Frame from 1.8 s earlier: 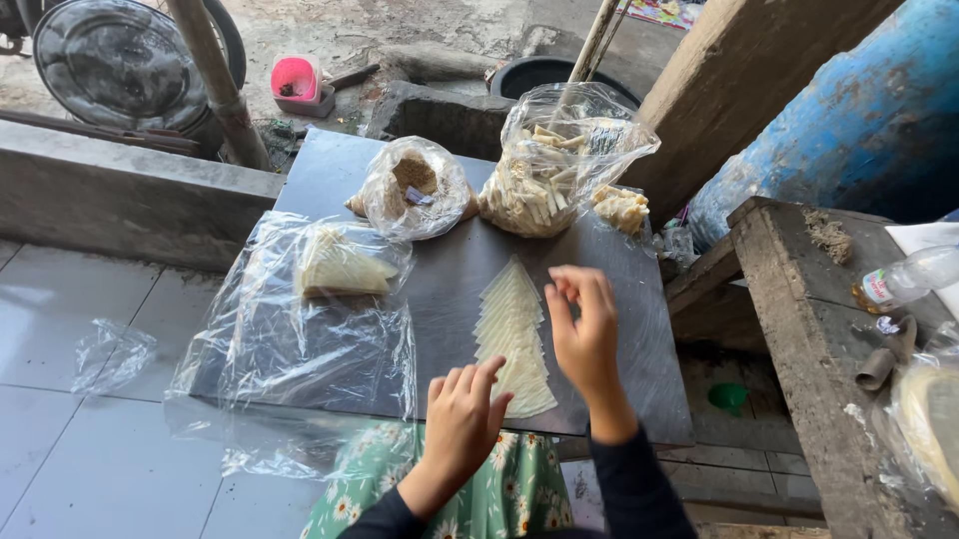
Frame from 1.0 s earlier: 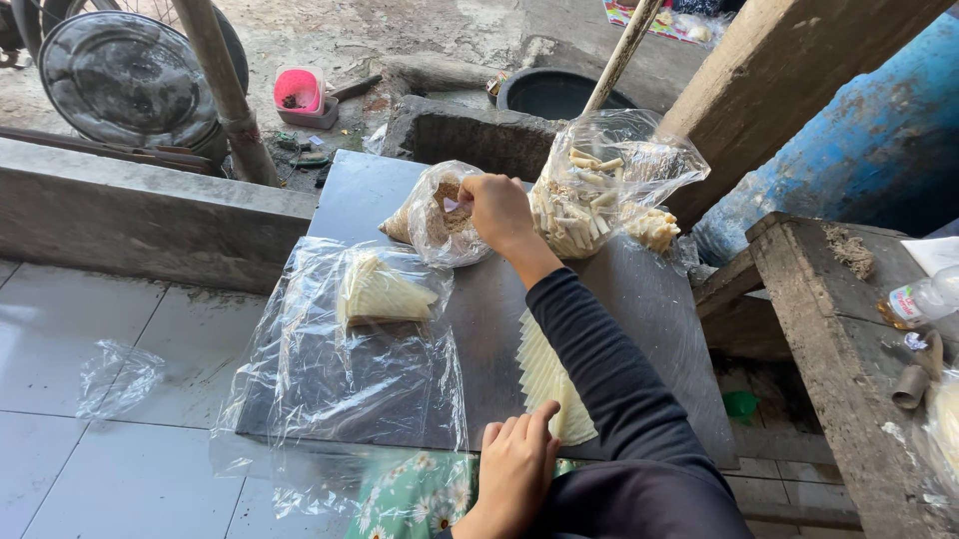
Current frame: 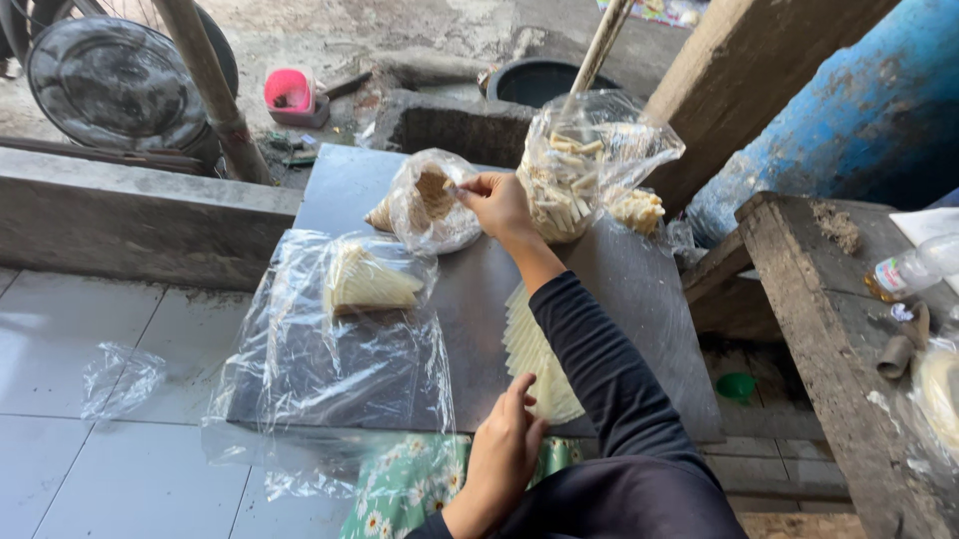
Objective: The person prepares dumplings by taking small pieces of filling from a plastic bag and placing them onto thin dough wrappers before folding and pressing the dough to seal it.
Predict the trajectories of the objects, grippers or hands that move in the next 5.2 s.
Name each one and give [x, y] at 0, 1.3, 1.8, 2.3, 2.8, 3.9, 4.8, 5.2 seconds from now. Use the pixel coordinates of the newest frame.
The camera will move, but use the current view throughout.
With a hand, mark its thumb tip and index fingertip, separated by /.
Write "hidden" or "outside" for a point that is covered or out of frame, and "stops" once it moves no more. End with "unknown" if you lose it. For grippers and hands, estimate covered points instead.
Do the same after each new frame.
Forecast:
small white scoop: [453, 190] [564, 394] [573, 396] [582, 388] [458, 212] [446, 206] stops
left hand: [543, 424]/[529, 375] [535, 408]/[532, 373] [542, 408]/[536, 370] [543, 410]/[535, 371] [544, 414]/[534, 375] [554, 408]/[540, 367] stops
right hand: [454, 191]/[457, 191] [578, 394]/[575, 394] [585, 398]/[577, 390] [594, 386]/[588, 382] [462, 221]/[468, 210] [582, 408]/[591, 400] stops

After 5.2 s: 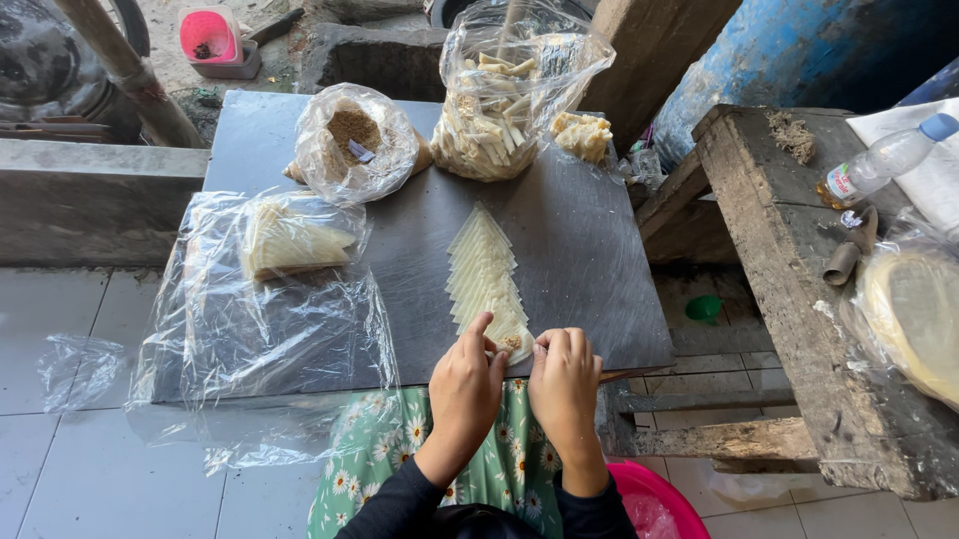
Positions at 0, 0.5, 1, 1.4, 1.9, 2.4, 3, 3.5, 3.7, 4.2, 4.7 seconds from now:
thin triangular dough wrapper: [511, 338] [506, 336] [508, 340] [507, 344] [504, 328] [504, 330] [502, 325] [501, 322] [502, 328] [498, 327] [498, 318]
left hand: [502, 352]/[485, 313] [503, 354]/[488, 313] [501, 365]/[496, 318] [499, 346]/[503, 325] [497, 335]/[494, 301] [502, 349]/[499, 311] [493, 332]/[495, 301] [487, 318]/[476, 288] [495, 338]/[492, 304] [490, 324]/[478, 293] [490, 321]/[476, 298]
right hand: [538, 346]/[542, 342] [519, 355]/[530, 338] [518, 357]/[512, 341] [515, 366]/[510, 345] [510, 338]/[510, 330] [515, 340]/[516, 329] [511, 333]/[513, 324] [507, 320]/[513, 311] [510, 329]/[510, 320] [503, 325]/[510, 318] [502, 315]/[510, 309]

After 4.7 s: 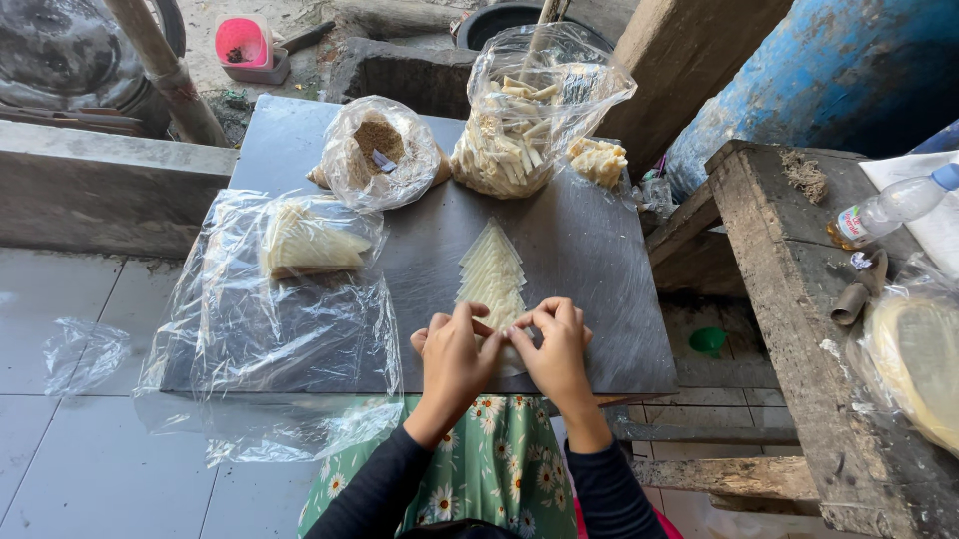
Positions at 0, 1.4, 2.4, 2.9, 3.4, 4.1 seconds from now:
small white scoop: [382, 160] [373, 171] [381, 157] [385, 150] [499, 258] [502, 361]
left hand: [497, 336]/[485, 312] [464, 348]/[456, 312] [468, 351]/[456, 309] [486, 377]/[467, 331] [483, 379]/[472, 337] [473, 375]/[464, 334]
right hand: [509, 331]/[516, 325] [379, 177]/[392, 167] [377, 172]/[375, 176] [388, 156]/[393, 153] [506, 267]/[508, 260] [514, 364]/[508, 357]

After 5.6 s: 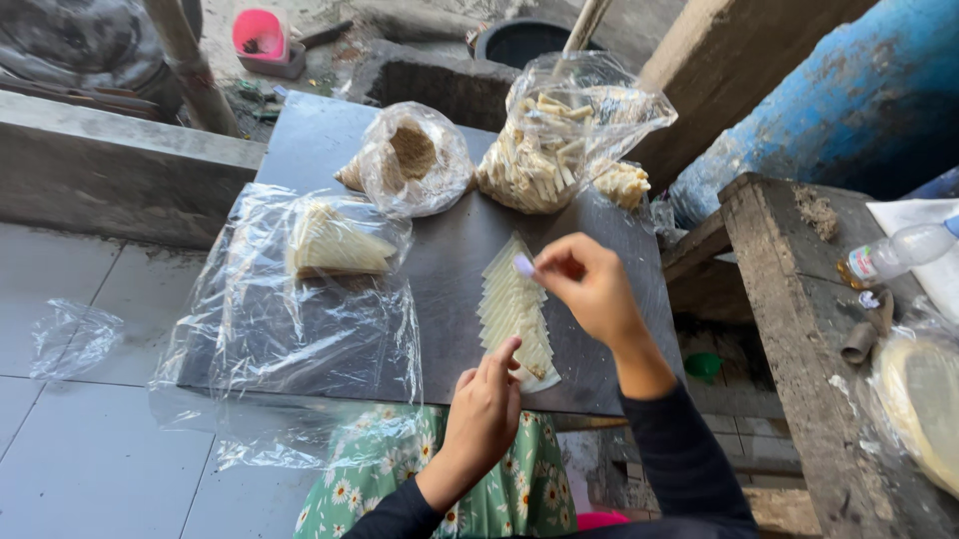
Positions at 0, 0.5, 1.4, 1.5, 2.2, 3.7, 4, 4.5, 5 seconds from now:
small white scoop: [524, 265] [415, 174] stops
left hand: [511, 386]/[515, 340] [518, 384]/[518, 342] [531, 374]/[535, 339] [532, 372]/[535, 339] [524, 388]/[546, 351] [523, 370]/[537, 339] [525, 373]/[533, 335] [528, 370]/[532, 336] [527, 351]/[512, 312]
right hand: [535, 272]/[543, 267] [413, 147]/[414, 134] [559, 377]/[565, 371] [558, 374]/[562, 371] [545, 378]/[539, 364] [538, 390]/[534, 369] [538, 361]/[535, 354] [538, 364]/[542, 352] [531, 356]/[542, 346]

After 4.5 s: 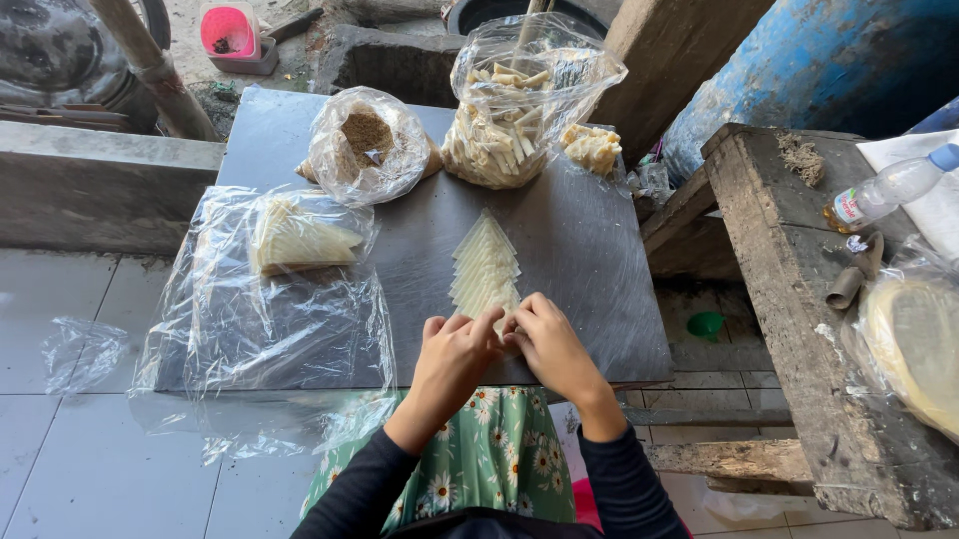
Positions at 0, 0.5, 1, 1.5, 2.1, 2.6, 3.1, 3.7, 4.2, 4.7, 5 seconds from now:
thin triangular dough wrapper: [502, 331] [497, 329] [500, 326] [499, 326] [495, 310] [494, 296] [486, 294] [484, 293] [497, 215] hidden hidden
left hand: [496, 346]/[497, 312] [494, 327]/[476, 290] [491, 328]/[482, 304] [488, 322]/[485, 298] [487, 314]/[475, 286] [472, 313]/[444, 266] [470, 333]/[441, 285] [467, 335]/[441, 286] [474, 342]/[447, 290] [453, 260]/[457, 216] [475, 233]/[488, 217]
right hand: [507, 339]/[510, 328] [502, 332]/[513, 321] [502, 326]/[510, 318] [505, 323]/[508, 316] [501, 311]/[507, 304] [519, 291]/[509, 280] [496, 296]/[496, 282] [489, 299]/[490, 287] [511, 221]/[511, 214] [530, 68]/[540, 55] [524, 191]/[525, 173]

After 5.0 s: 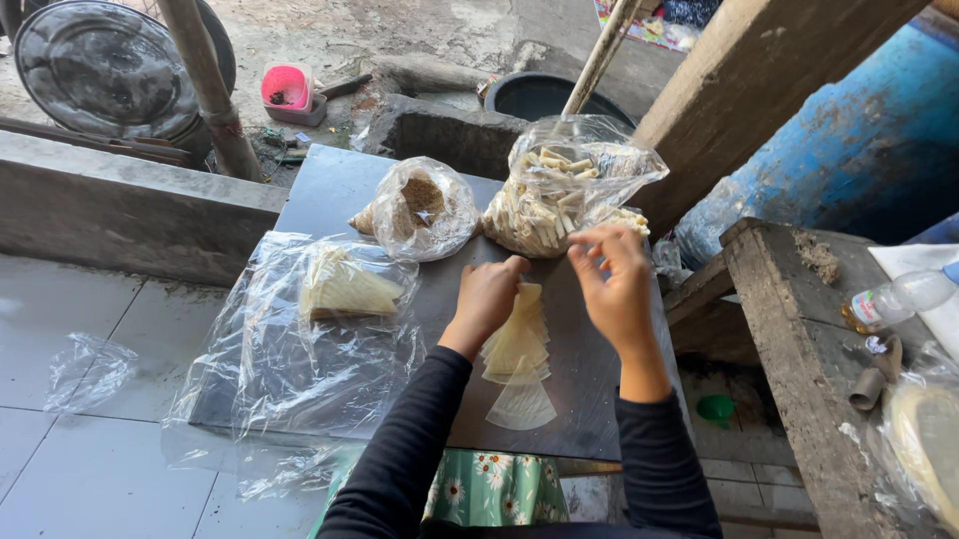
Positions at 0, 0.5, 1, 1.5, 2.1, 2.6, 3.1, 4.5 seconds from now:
small white scoop: [423, 217] [423, 217] [423, 217] [423, 217] [421, 209] [424, 210] hidden [420, 195]
small stack of dough wrappers: [523, 302] [553, 323] [522, 396] stops
left hand: [511, 283]/[524, 269] [550, 306]/[540, 283] [510, 395]/[502, 357] [504, 429]/[494, 386] [503, 446]/[499, 400] [504, 446]/[499, 400] [508, 453]/[499, 403] [507, 444]/[498, 402]
right hand: [571, 253]/[575, 237] [557, 318]/[547, 309] [531, 395]/[543, 372] [500, 270]/[498, 261] [424, 205]/[419, 203] [421, 199]/[427, 194] [430, 189]/[428, 195] [426, 203]/[428, 199]

